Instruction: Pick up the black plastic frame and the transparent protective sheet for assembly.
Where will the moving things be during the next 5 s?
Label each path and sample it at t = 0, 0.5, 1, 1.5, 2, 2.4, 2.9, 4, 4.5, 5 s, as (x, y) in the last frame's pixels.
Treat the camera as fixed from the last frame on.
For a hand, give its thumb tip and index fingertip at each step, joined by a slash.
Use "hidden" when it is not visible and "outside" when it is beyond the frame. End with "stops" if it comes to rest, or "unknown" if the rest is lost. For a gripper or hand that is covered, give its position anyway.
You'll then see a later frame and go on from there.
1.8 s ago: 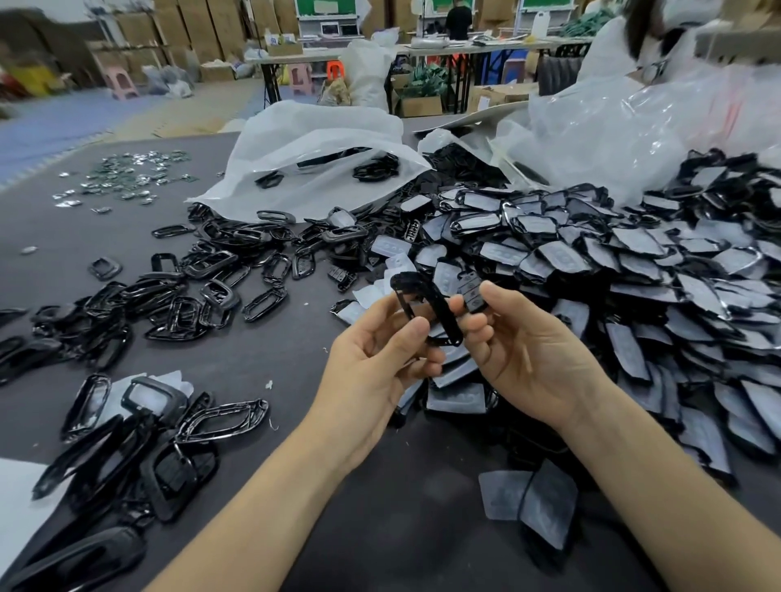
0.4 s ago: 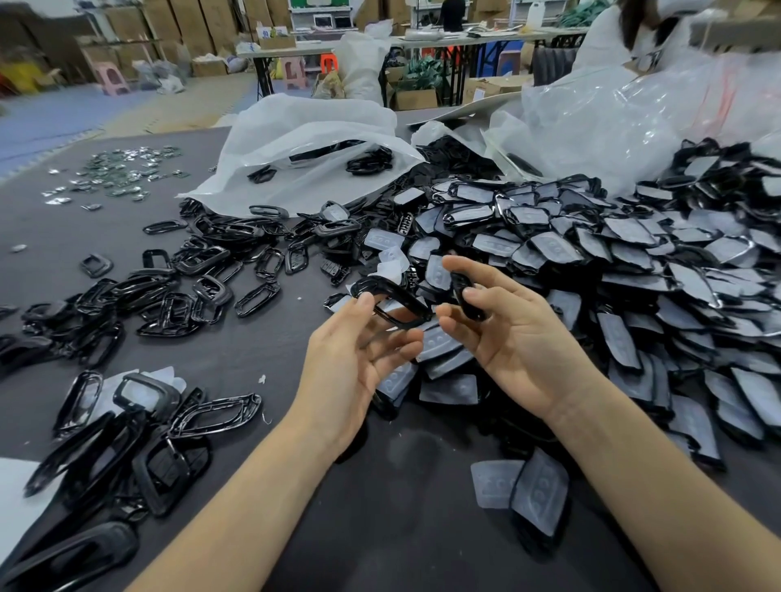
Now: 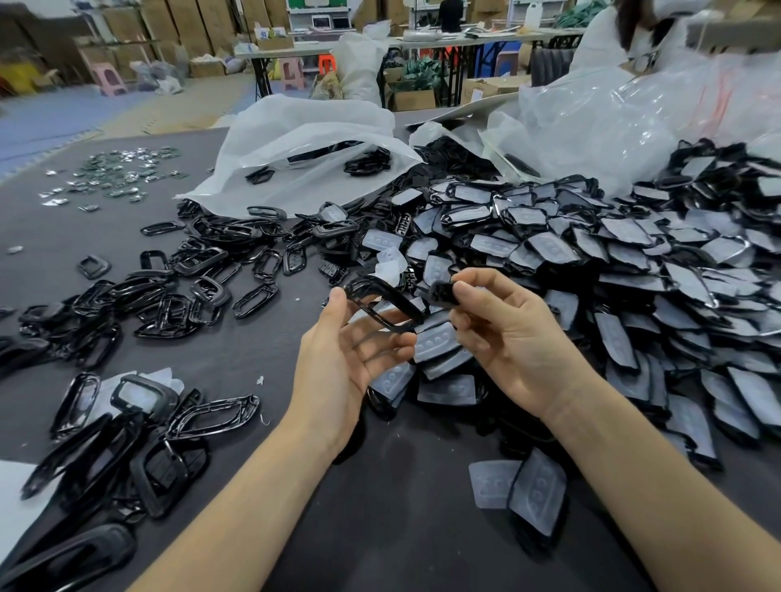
black plastic key-fob frame: (384, 303) (383, 305) (389, 308) (386, 297) (377, 295) (412, 315) (414, 322) (419, 321) (403, 333) (284, 313)
black button insert: (444, 293) (459, 290) (450, 297) (445, 293) (420, 309) (425, 305) (422, 322) (423, 320) (406, 332) (284, 313)
left hand: (342, 285)/(390, 299) (354, 290)/(390, 306) (376, 326)/(400, 300) (410, 327)/(402, 300) (387, 304)/(384, 276) (402, 308)/(427, 298) (402, 314)/(431, 308) (410, 334)/(431, 316) (403, 327)/(424, 318) (273, 308)/(272, 296)
right hand: (455, 294)/(455, 285) (454, 296)/(441, 249) (458, 299)/(465, 279) (456, 298)/(458, 281) (437, 316)/(441, 304) (434, 302)/(433, 290) (430, 307)/(424, 292) (436, 312)/(457, 299) (426, 313)/(424, 306) (413, 294)/(402, 293)

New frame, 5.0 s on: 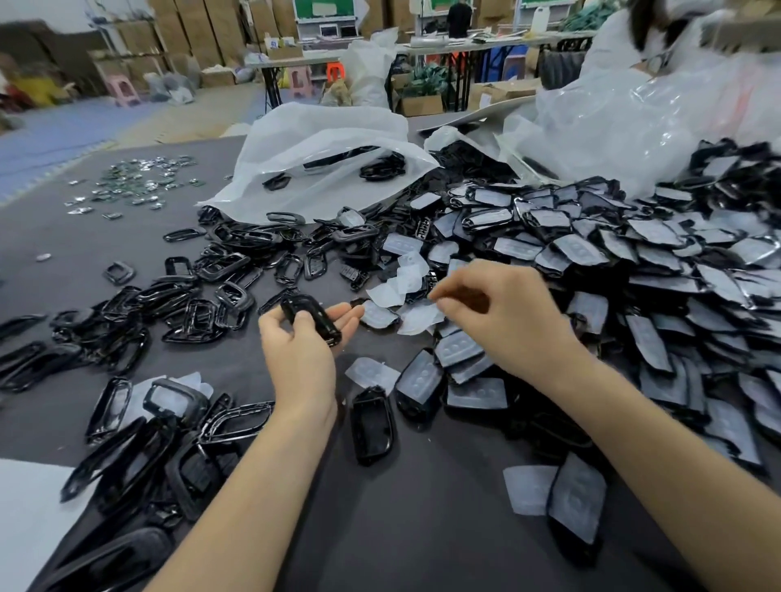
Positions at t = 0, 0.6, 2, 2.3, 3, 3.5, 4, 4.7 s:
black plastic key-fob frame: (310, 317) (330, 313) (393, 316) (403, 312) (423, 312) (431, 312) (435, 312) (434, 324)
black button insert: (310, 317) (330, 313) (394, 314) (403, 309) hidden hidden hidden hidden
transparent protective sheet: hidden hidden (433, 302) (422, 324) (431, 313) (437, 316) (440, 316) (436, 321)
left hand: (299, 313)/(299, 300) (319, 301)/(322, 289) (393, 304)/(401, 293) (414, 316)/(411, 288) (429, 339)/(439, 283) (433, 345)/(435, 287) (459, 349)/(442, 289) (429, 328)/(444, 297)
right hand: (439, 298)/(428, 297) (389, 264)/(389, 270) (440, 286)/(445, 284) (422, 308)/(420, 300) (432, 293)/(438, 294) (432, 291)/(440, 294) (430, 294)/(447, 291) (433, 294)/(436, 286)

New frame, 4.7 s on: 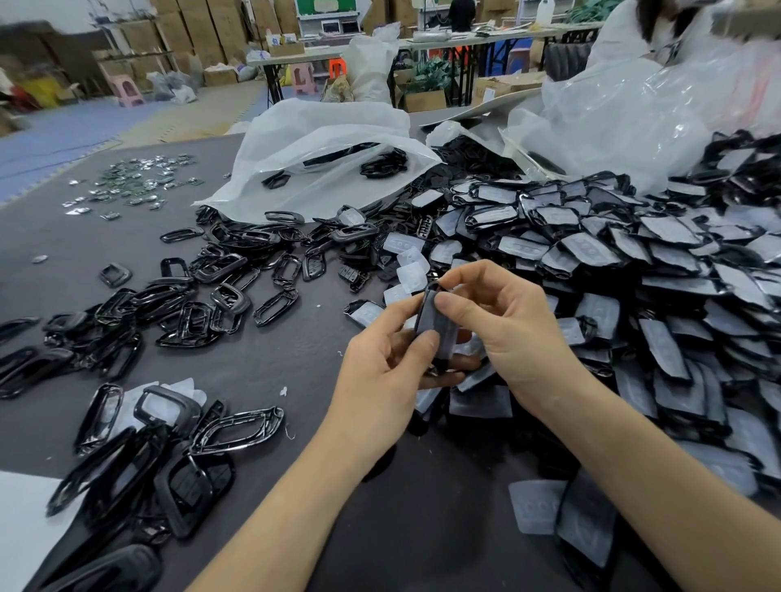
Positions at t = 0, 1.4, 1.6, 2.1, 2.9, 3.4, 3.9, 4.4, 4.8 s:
black plastic key-fob frame: (434, 328) (425, 327) (426, 327) (446, 316) (428, 316) (424, 310) (428, 305) (423, 303) (419, 307)
left hand: (429, 332)/(445, 300) (401, 313)/(411, 322) (398, 304)/(417, 320) (458, 349)/(461, 280) (410, 314)/(433, 305) (405, 314)/(428, 300) (407, 313)/(426, 298) (404, 309)/(422, 296) (403, 313)/(417, 296)
right hand: (433, 297)/(437, 289) (434, 302)/(433, 302) (437, 298)/(437, 300) (454, 285)/(450, 285) (445, 298)/(439, 301) (450, 293)/(446, 299) (455, 283)/(458, 297) (458, 274)/(452, 289) (441, 298)/(446, 296)

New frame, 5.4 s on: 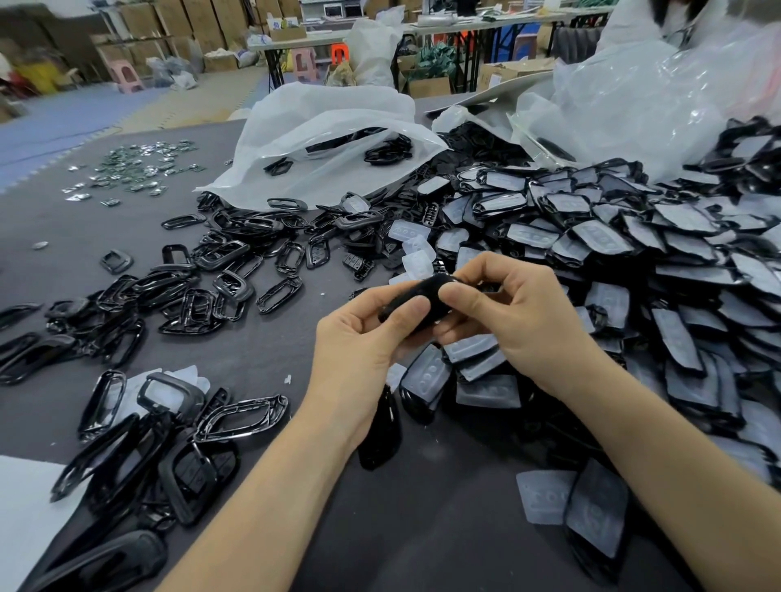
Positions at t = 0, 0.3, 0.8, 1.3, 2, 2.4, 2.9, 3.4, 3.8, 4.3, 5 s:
black plastic key-fob frame: (420, 303) (436, 290) (438, 294) (434, 294) (434, 310) (434, 307) (438, 314) (438, 313) (438, 307) (434, 312) (614, 197)
black button insert: (422, 300) (436, 290) hidden hidden hidden hidden hidden hidden hidden hidden hidden
transparent protective sheet: hidden hidden (441, 293) (436, 291) (435, 310) (435, 307) (439, 316) (438, 314) (438, 308) (436, 312) (612, 198)
left hand: (428, 305)/(435, 287) (417, 294)/(442, 292) (429, 311)/(433, 292) (431, 303)/(433, 275) (421, 310)/(439, 285) (417, 302)/(437, 284) (420, 303)/(443, 299) (408, 310)/(444, 294) (417, 295)/(437, 277) (411, 299)/(436, 288) (348, 294)/(351, 273)
right hand: (438, 290)/(447, 295) (468, 267)/(460, 284) (469, 275)/(461, 254) (458, 288)/(453, 275) (448, 286)/(442, 284) (439, 286)/(439, 282) (434, 300)/(439, 295) (437, 296)/(442, 291) (441, 287)/(443, 288) (451, 284)/(439, 288) (646, 195)/(647, 188)

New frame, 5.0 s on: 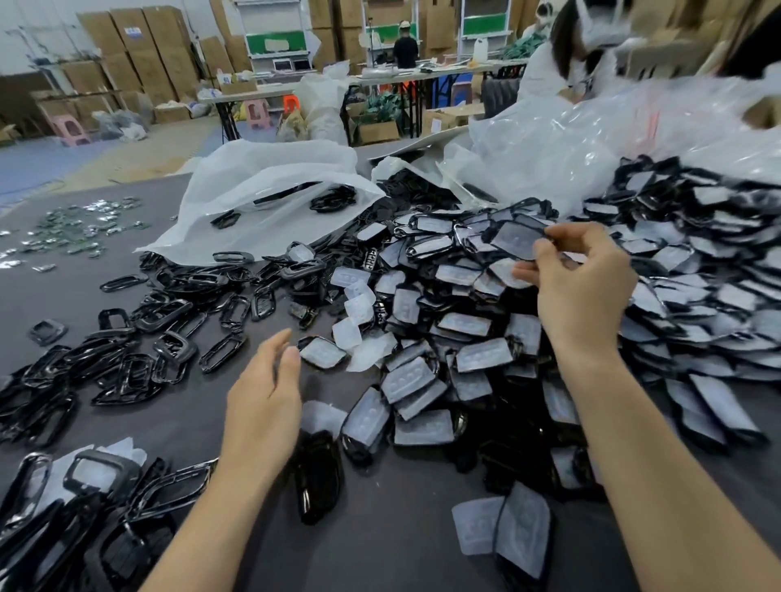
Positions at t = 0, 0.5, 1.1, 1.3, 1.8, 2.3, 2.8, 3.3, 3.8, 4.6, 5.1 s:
black plastic key-fob frame: hidden hidden hidden hidden hidden hidden (400, 345) (401, 366) (366, 330) (383, 327) (394, 355)
black button insert: hidden hidden hidden hidden hidden hidden (412, 345) (462, 301) (492, 308) (504, 318) (425, 340)
left hand: (290, 346)/(294, 323) (334, 367)/(343, 350) (248, 350)/(242, 300) (249, 350)/(259, 314) (302, 301)/(254, 301) (297, 317)/(304, 335) (386, 325)/(406, 373) (384, 332)/(407, 334) (339, 323)/(366, 324) (373, 329)/(387, 319) (386, 341)/(398, 325)
right hand: (543, 235)/(543, 230) (549, 240)/(538, 229) (448, 288)/(431, 278) (453, 291)/(436, 285) (451, 298)/(434, 292) (427, 314)/(410, 302) (418, 347)/(417, 347) (451, 314)/(456, 305) (469, 323)/(483, 303) (483, 315)/(472, 295) (425, 347)/(425, 331)

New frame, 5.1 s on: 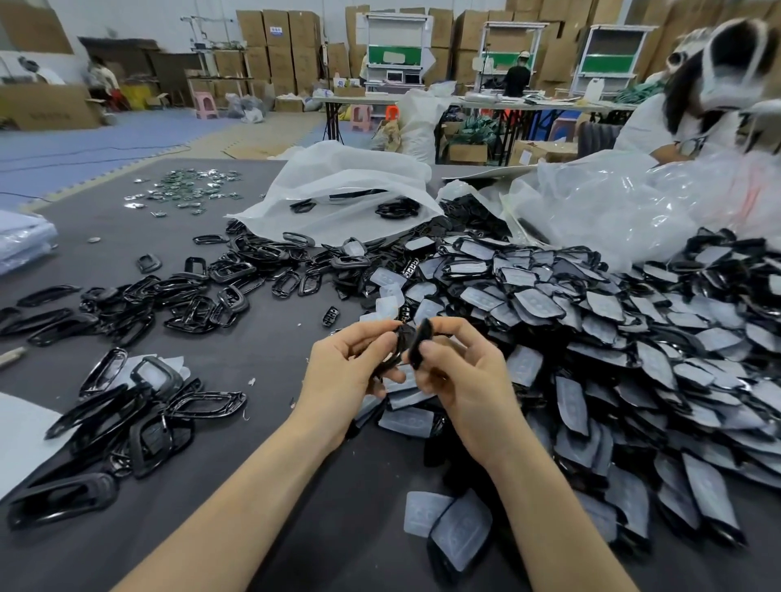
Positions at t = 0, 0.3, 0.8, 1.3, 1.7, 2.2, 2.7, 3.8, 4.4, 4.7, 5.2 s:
black plastic key-fob frame: (393, 349) (391, 337) (377, 320) (383, 323) (390, 332) (404, 353) (422, 348) (413, 369) (403, 350) (399, 349) (402, 341)
black button insert: (420, 343) (425, 331) (416, 332) (422, 329) (421, 342) (413, 350) (430, 347) (416, 377) (405, 367) (401, 366) (403, 356)
left hand: (389, 336)/(402, 325) (381, 318)/(408, 310) (365, 308)/(385, 293) (369, 310)/(388, 302) (375, 324)/(387, 320) (398, 338)/(422, 330) (406, 361)/(422, 321) (410, 347)/(424, 331) (403, 348)/(407, 317) (395, 345)/(405, 317) (401, 337)/(419, 313)
right hand: (419, 349)/(421, 335) (423, 337)/(431, 332) (418, 345)/(425, 338) (425, 342)/(433, 334) (420, 340)/(428, 325) (418, 340)/(421, 333) (443, 332)/(448, 331) (418, 346)/(416, 340) (406, 354)/(419, 351) (405, 359)/(414, 352) (409, 344)/(418, 354)

